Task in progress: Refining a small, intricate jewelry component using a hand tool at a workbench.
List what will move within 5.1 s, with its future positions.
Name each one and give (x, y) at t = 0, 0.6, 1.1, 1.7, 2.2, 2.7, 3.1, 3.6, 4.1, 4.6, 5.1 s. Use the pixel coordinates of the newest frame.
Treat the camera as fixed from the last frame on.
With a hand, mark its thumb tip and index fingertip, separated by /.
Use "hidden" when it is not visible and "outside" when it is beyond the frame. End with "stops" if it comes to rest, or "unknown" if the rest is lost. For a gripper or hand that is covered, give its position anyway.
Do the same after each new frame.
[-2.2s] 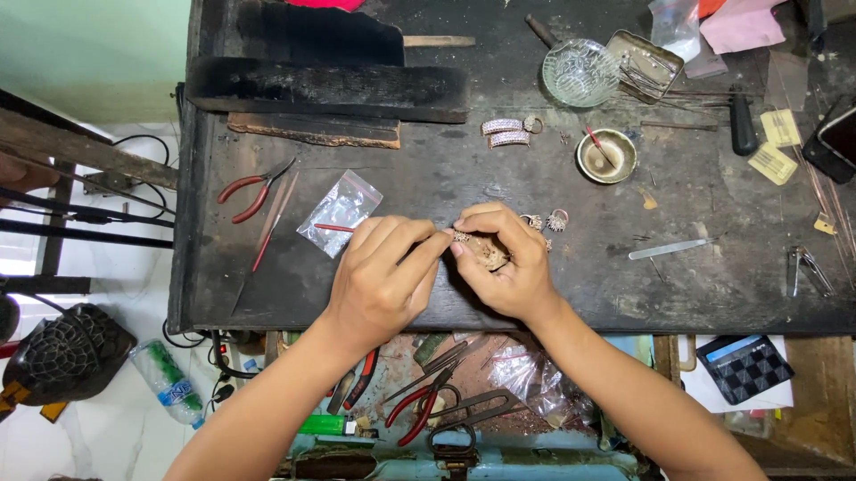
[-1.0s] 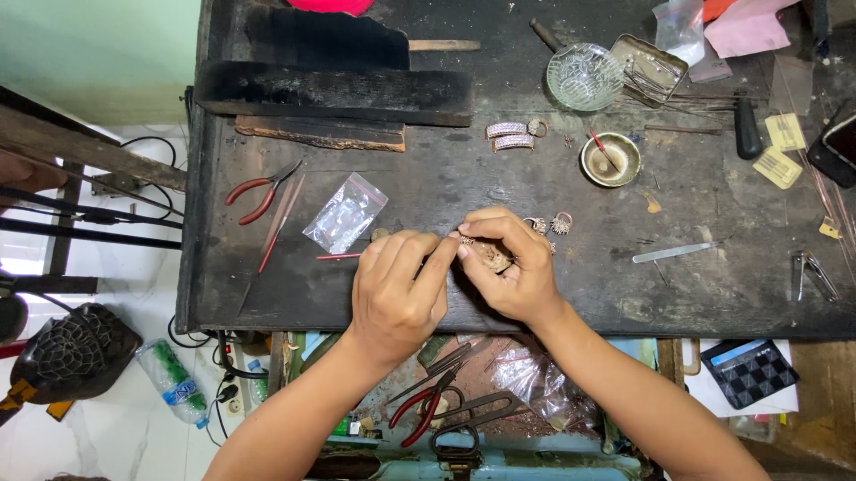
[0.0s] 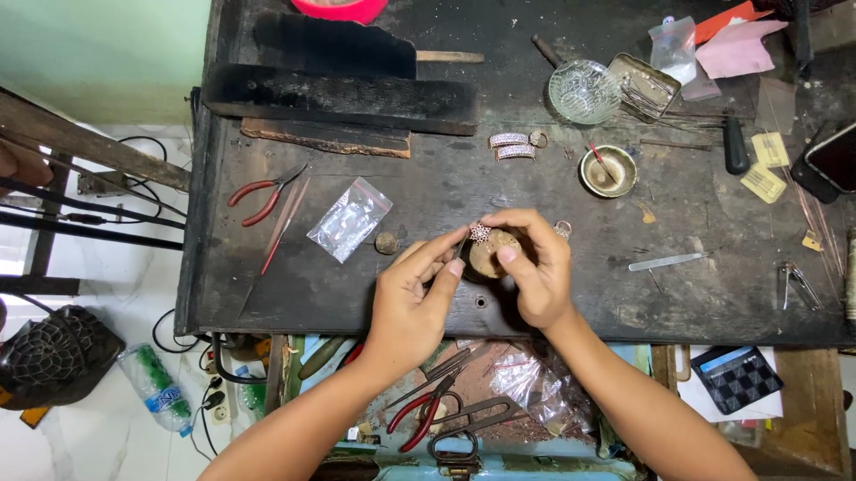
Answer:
thin red-handled needle file: (457, 251) (468, 253) (474, 251) (475, 246) (476, 245) (475, 248) hidden hidden hidden hidden hidden
left hand: (452, 263)/(464, 227) (472, 259)/(478, 233) (474, 259)/(482, 235) stops
right hand: (503, 244)/(487, 221) (506, 231)/(507, 224) (498, 229)/(517, 242) (497, 228)/(517, 243) stops

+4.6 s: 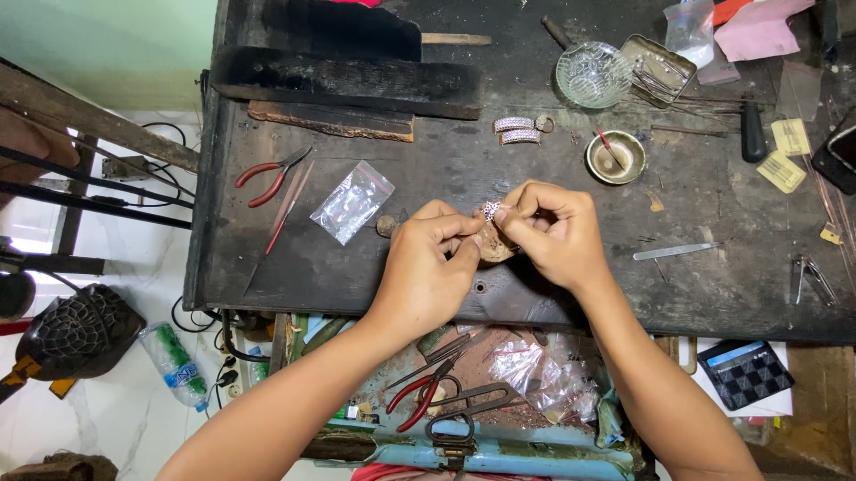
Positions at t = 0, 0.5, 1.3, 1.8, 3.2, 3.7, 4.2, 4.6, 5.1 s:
ornate filigree cluster ring: (491, 210) (491, 210) (528, 245) (542, 254) (537, 264) (537, 264) (539, 263) (538, 260) (536, 250)
thin red-handled needle file: hidden hidden (481, 274) (508, 282) (419, 251) (421, 246) stops
left hand: (473, 237)/(484, 220) (472, 238)/(483, 224) (501, 281)/(507, 255) (517, 295)/(521, 267) (512, 285)/(518, 263) (509, 280)/(518, 259) (511, 278)/(519, 257) (507, 272)/(519, 255) (501, 269)/(518, 257)
right hand: (502, 217)/(522, 235) (500, 217)/(518, 235) (552, 245)/(542, 229) (575, 265)/(553, 235) (528, 276)/(542, 255) (529, 274)/(540, 251) (531, 267)/(539, 254) (531, 265)/(538, 250) (529, 264)/(550, 242)

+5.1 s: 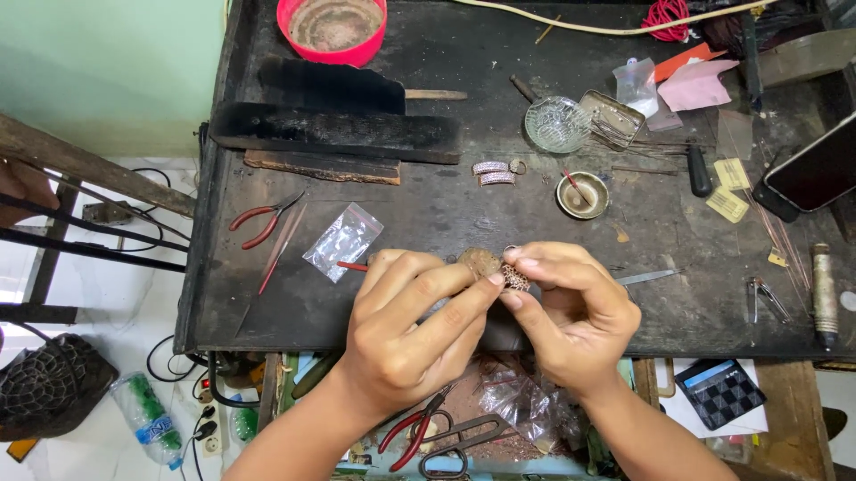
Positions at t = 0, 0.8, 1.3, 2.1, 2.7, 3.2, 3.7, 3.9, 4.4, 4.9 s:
left hand: (483, 294)/(497, 283) (488, 303)/(496, 281) (492, 305)/(499, 279) (491, 305)/(498, 277) (492, 301)/(497, 275) (485, 293)/(496, 275) (488, 295)/(498, 277) (487, 296)/(499, 276) (485, 291)/(497, 275) (468, 277)/(485, 261)

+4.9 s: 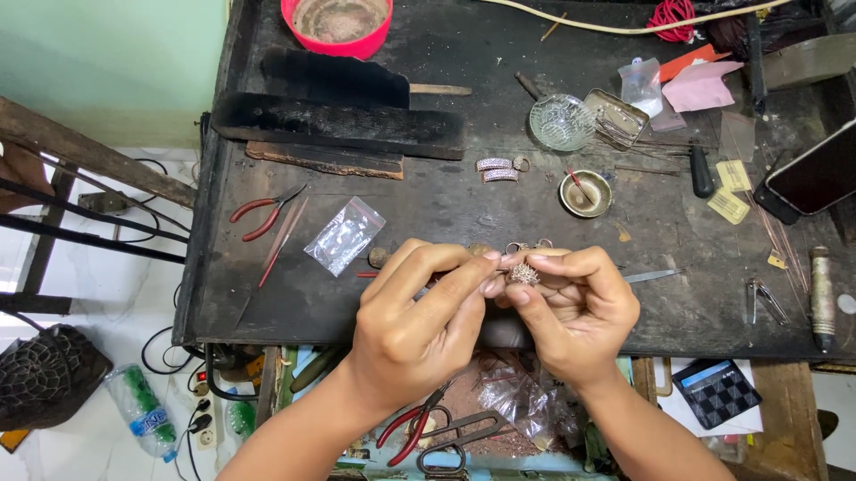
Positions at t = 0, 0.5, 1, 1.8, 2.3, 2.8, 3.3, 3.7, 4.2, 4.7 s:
left hand: (475, 272)/(494, 256) (473, 271)/(493, 256) (484, 286)/(502, 274) (497, 295)/(504, 276) (496, 308)/(511, 279) (496, 308)/(511, 278) (499, 298)/(511, 277) (497, 298)/(506, 277) (495, 292)/(511, 276) (492, 287)/(506, 280)
right hand: (516, 292)/(542, 274) (525, 285)/(538, 274) (510, 289)/(533, 255) (513, 289)/(540, 277) (518, 290)/(543, 286) (517, 291)/(543, 287) (515, 292)/(542, 292) stops

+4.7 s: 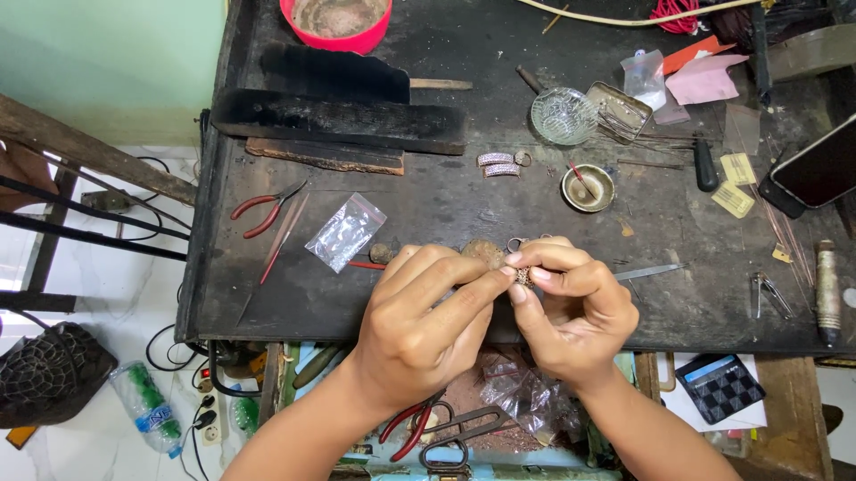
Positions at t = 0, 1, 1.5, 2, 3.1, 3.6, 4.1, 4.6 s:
thin red-handled needle file: (428, 270) (432, 274) (436, 270) (483, 283) (427, 293) stops
left hand: (494, 282)/(507, 275) (496, 288)/(513, 274) (489, 278)/(505, 271) (503, 292)/(513, 274) (497, 306)/(507, 282) (499, 312)/(506, 286) (497, 305)/(505, 286) (491, 296)/(500, 284)
right hand: (515, 286)/(540, 290) (519, 285)/(546, 297) (512, 282)/(538, 285) (525, 297)/(561, 276) (519, 296)/(533, 268) (520, 289)/(529, 271) stops

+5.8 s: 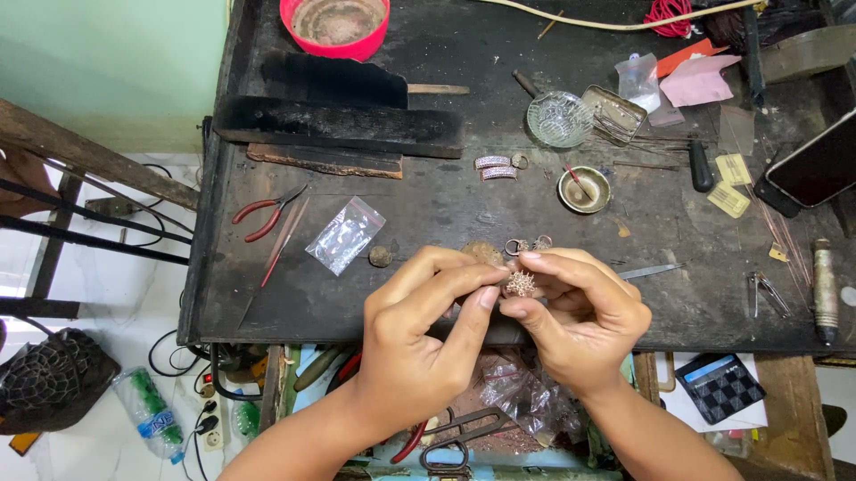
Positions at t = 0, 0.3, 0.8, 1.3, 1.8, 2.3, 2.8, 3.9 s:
ornate filigree cluster ring: (520, 283) (522, 285) (516, 285) (514, 286) (512, 278) (511, 268) (510, 275) (518, 286)
left hand: (490, 289)/(505, 269) (490, 292)/(502, 269) (498, 290)/(503, 282) (494, 300)/(500, 279) (487, 291)/(495, 270) (497, 294)/(490, 276) (498, 292)/(494, 273) (493, 292)/(500, 287)
right hand: (514, 303)/(528, 261) (517, 305)/(527, 267) (525, 292)/(530, 270) (525, 296)/(530, 277) (504, 304)/(529, 264) (507, 295)/(535, 251) (509, 297)/(537, 267) (514, 305)/(554, 281)

